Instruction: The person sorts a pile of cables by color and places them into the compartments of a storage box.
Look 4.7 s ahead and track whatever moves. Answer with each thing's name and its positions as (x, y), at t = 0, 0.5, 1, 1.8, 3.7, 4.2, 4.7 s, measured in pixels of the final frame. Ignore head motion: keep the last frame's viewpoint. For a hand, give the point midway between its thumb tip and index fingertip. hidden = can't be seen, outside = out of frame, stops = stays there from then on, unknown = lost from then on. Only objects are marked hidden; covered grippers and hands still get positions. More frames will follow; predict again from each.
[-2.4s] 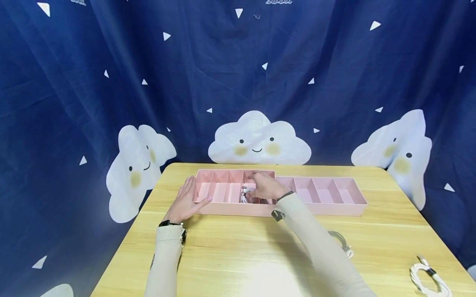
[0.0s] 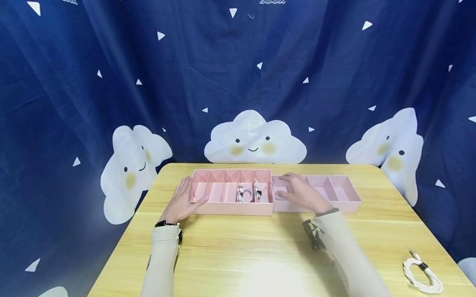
right hand: (277, 186) (295, 189) (312, 193) (345, 206) (404, 259) unknown

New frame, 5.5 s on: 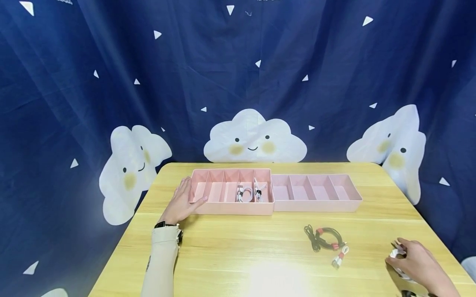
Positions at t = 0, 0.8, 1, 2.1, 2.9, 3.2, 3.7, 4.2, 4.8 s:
coiled white cable with black tie: (399, 258) (386, 250) (384, 247) (368, 236) (357, 227) (353, 223) (348, 221) (341, 218) (332, 212)
right hand: (392, 254) (377, 243) (375, 240) (362, 229) (349, 221) (344, 219) (338, 217) (330, 214) (321, 213)

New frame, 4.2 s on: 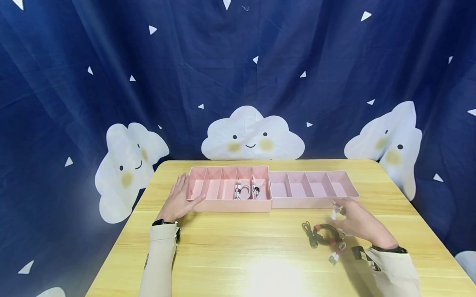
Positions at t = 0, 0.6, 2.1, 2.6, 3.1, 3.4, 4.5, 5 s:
coiled white cable with black tie: (338, 214) (330, 209) (311, 200) (306, 197) (300, 194) (297, 192) (289, 187) (284, 183)
right hand: (327, 211) (319, 210) (306, 203) (301, 193) (295, 192) (292, 190) (283, 187) (279, 182)

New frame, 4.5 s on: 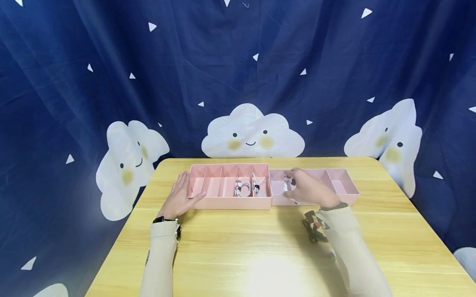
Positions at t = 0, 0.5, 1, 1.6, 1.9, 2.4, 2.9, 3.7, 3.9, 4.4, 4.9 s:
coiled white cable with black tie: (289, 185) (284, 181) (278, 177) (272, 175) (269, 174) (262, 173) (258, 172) (251, 172) (249, 172) (246, 172) (244, 173)
right hand: (283, 185) (279, 180) (273, 175) (266, 173) (263, 173) (257, 171) (253, 176) (246, 172) (244, 172) (240, 175) (238, 177)

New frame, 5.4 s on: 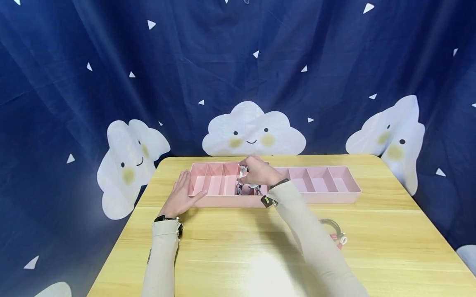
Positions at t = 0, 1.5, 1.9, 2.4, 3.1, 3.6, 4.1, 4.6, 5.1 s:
coiled white cable with black tie: (243, 172) (237, 175) (236, 176) (234, 178) (233, 180) (232, 181) stops
right hand: (237, 177) (232, 183) (232, 184) (229, 184) (227, 184) (228, 186) (226, 184) stops

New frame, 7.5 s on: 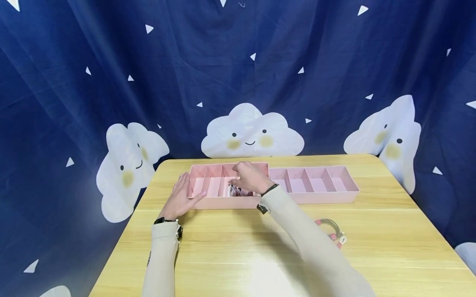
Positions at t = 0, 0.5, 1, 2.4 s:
right hand: (229, 177) (234, 178) (250, 178) (294, 183)

